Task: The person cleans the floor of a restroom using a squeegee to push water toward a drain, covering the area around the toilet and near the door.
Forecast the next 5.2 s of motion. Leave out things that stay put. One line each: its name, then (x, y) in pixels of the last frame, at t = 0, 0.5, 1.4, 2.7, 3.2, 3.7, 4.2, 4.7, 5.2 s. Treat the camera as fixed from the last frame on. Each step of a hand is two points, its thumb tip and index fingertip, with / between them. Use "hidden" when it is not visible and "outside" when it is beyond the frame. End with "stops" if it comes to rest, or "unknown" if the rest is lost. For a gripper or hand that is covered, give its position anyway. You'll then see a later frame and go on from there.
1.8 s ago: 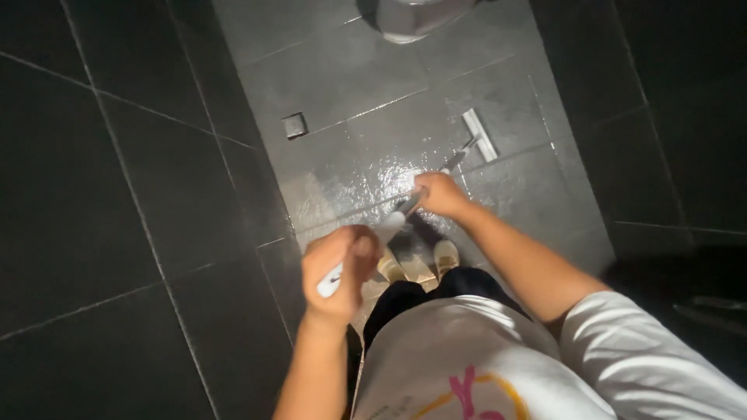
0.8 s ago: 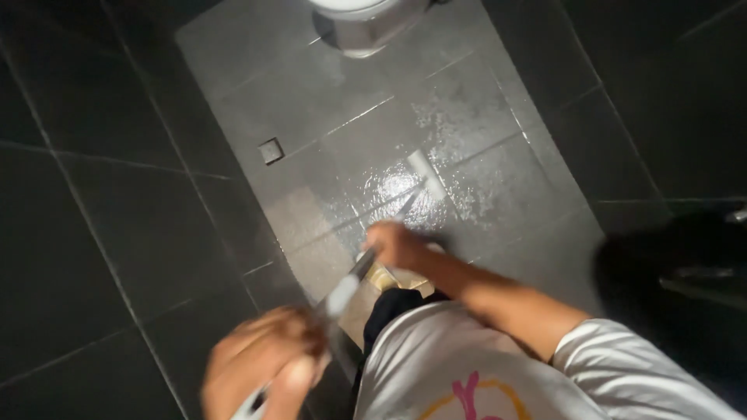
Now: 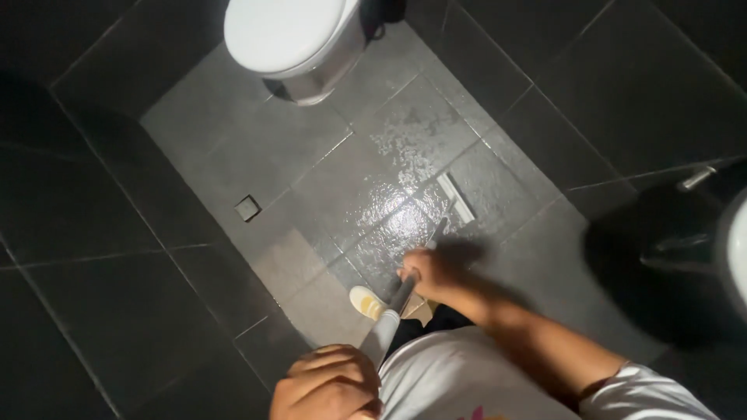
long-handled white and gray floor squeegee: (405, 289) (466, 240) (496, 246) (413, 325) (424, 308) (360, 360) (319, 358) (330, 295) (279, 358)
left hand: (380, 391)/(369, 389) (435, 272)/(441, 289) (485, 296)/(483, 310) outside outside outside outside (267, 415)/(274, 416) outside
right hand: (407, 267)/(414, 271) (470, 224)/(467, 223) (488, 234)/(485, 233) (416, 296)/(417, 291) (419, 271)/(425, 272) (378, 317)/(376, 315) (342, 314)/(344, 313) (348, 265)/(351, 264) (316, 315)/(317, 311)

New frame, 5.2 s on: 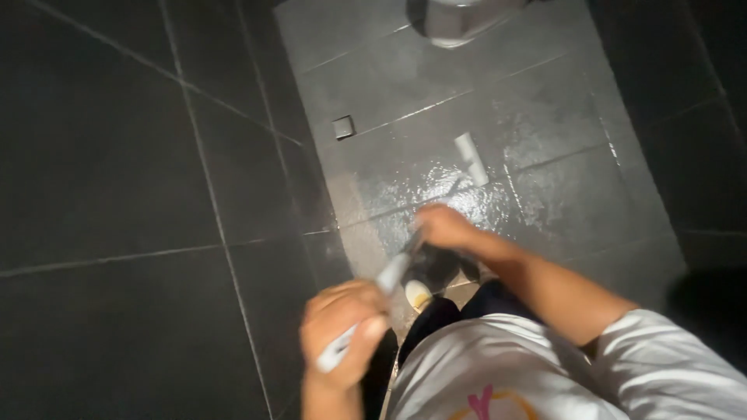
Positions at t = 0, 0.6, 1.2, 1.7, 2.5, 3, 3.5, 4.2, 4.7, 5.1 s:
long-handled white and gray floor squeegee: (413, 244) (348, 294) (325, 315) (396, 282) (289, 268) (290, 280) (273, 302) (305, 248) (505, 162) (471, 134)
left hand: (381, 321)/(377, 327) (285, 413)/(290, 407) outside (300, 356)/(314, 366) (201, 363)/(235, 360) (222, 405)/(251, 388) outside/(174, 409) (166, 279)/(188, 289) (389, 275)/(392, 259) (382, 231)/(384, 234)
right hand: (421, 234)/(423, 230) (367, 275)/(366, 274) (343, 285)/(343, 286) (411, 265)/(416, 264) (303, 255)/(308, 250) (300, 263)/(311, 260) (299, 280)/(310, 278) (344, 239)/(345, 232) (454, 199)/(462, 193) (464, 197)/(475, 185)

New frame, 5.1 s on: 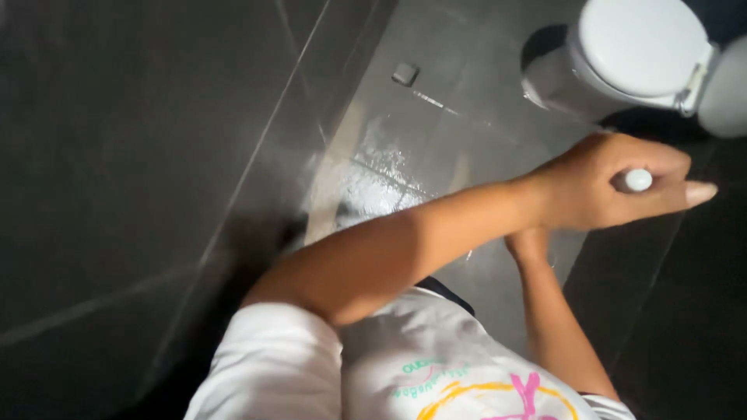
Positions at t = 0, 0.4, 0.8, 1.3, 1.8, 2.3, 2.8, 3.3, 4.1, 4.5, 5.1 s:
long-handled white and gray floor squeegee: (636, 180) (500, 215) (647, 39) (667, 139) (448, 189) (339, 201) (538, 118) (538, 116) (539, 114) (405, 181) (488, 190)
left hand: (692, 197)/(629, 198) (645, 195)/(592, 195) (662, 102)/(667, 79) (703, 190)/(676, 181) (556, 130)/(536, 148) (538, 142)/(517, 130) (521, 189)/(503, 189) (476, 164)/(463, 160) (534, 185)/(515, 177) (607, 190)/(583, 175) (717, 251)/(657, 246)
right hand: (503, 216)/(516, 214) (485, 220)/(489, 217) (432, 165)/(438, 134) (452, 192)/(456, 175) (435, 196)/(434, 187) (375, 184)/(370, 176) (394, 203)/(391, 196) (395, 199)/(391, 192) (413, 204)/(409, 199) (406, 171)/(400, 168) (469, 185)/(463, 181)

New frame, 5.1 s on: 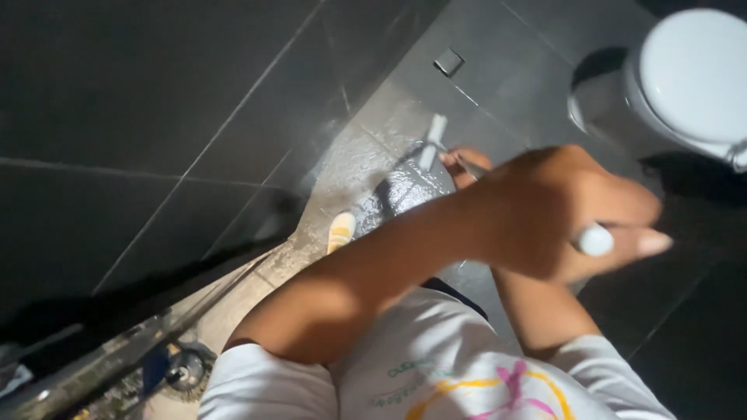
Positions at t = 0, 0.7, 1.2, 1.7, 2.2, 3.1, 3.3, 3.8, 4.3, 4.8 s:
long-handled white and gray floor squeegee: (472, 168) (564, 221) (610, 123) (597, 64) (618, 12) (692, 95) (728, 109) outside outside outside
left hand: (660, 243)/(600, 229) outside/(715, 329) outside (696, 16)/(688, 25) outside outside outside outside outside outside
right hand: (467, 173)/(462, 168) (522, 225)/(511, 221) (536, 164)/(527, 154) (545, 85)/(544, 95) (554, 55)/(549, 66) (615, 129)/(604, 135) (657, 130)/(647, 137) (664, 136)/(667, 134) (687, 191)/(686, 190) (647, 146)/(644, 142)

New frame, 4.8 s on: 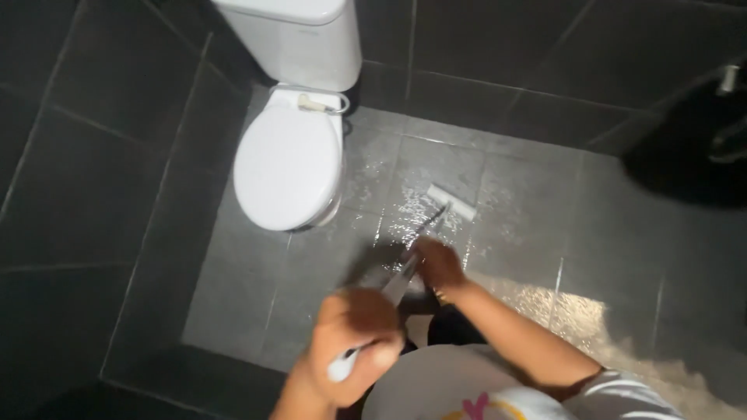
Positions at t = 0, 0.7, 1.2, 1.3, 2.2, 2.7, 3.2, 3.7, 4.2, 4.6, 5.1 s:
long-handled white and gray floor squeegee: (411, 266) (490, 274) (526, 250) (521, 261) (453, 201) (397, 239) (384, 272) (381, 274) (357, 282) (280, 376) outside
left hand: (402, 347)/(396, 348) (508, 368)/(494, 370) (566, 325)/(539, 321) (569, 347)/(541, 337) (502, 266)/(491, 272) (445, 331)/(436, 331) outside/(419, 373) (444, 396)/(420, 372) (387, 394)/(378, 392) outside outside
right hand: (420, 253)/(415, 253) (482, 265)/(479, 263) (519, 231)/(512, 234) (512, 248)/(507, 250) (433, 200)/(432, 200) (388, 227)/(387, 229) (380, 247)/(375, 246) (383, 262)/(373, 255) (365, 259)/(360, 260) (303, 336)/(297, 338) (299, 376)/(290, 377)

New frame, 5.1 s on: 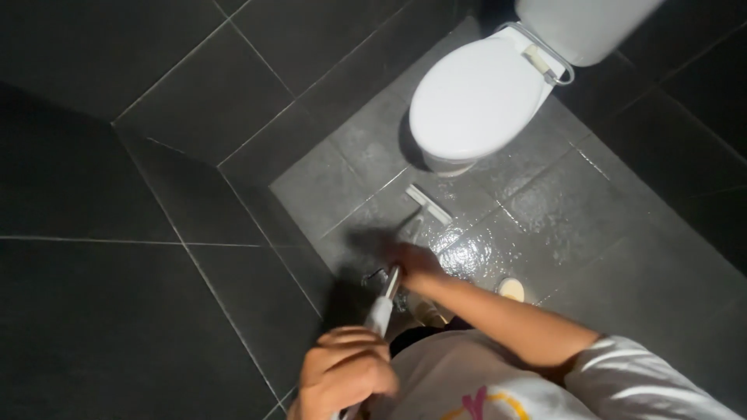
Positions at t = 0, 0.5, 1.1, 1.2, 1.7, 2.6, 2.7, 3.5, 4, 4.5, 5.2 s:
long-handled white and gray floor squeegee: (393, 280) (355, 268) (348, 271) (359, 284) (338, 211) (315, 107) (330, 84) (418, 36) (423, 23) (337, 93) (298, 134)
left hand: (401, 393)/(391, 378) (322, 372)/(329, 349) (307, 391)/(319, 367) (328, 410)/(331, 383) (305, 275)/(300, 273) (256, 73)/(266, 74) (281, 57)/(288, 58) (404, 16)/(407, 24) (424, 3)/(417, 11) (333, 89)/(338, 88) (300, 119)/(295, 124)
right hand: (400, 268)/(393, 263) (369, 254)/(362, 250) (362, 256)/(360, 252) (368, 265)/(366, 261) (353, 210)/(348, 204) (349, 138)/(345, 134) (358, 115)/(352, 111) (423, 69)/(423, 58) (430, 59)/(427, 53) (349, 115)/(342, 113) (322, 158)/(315, 155)

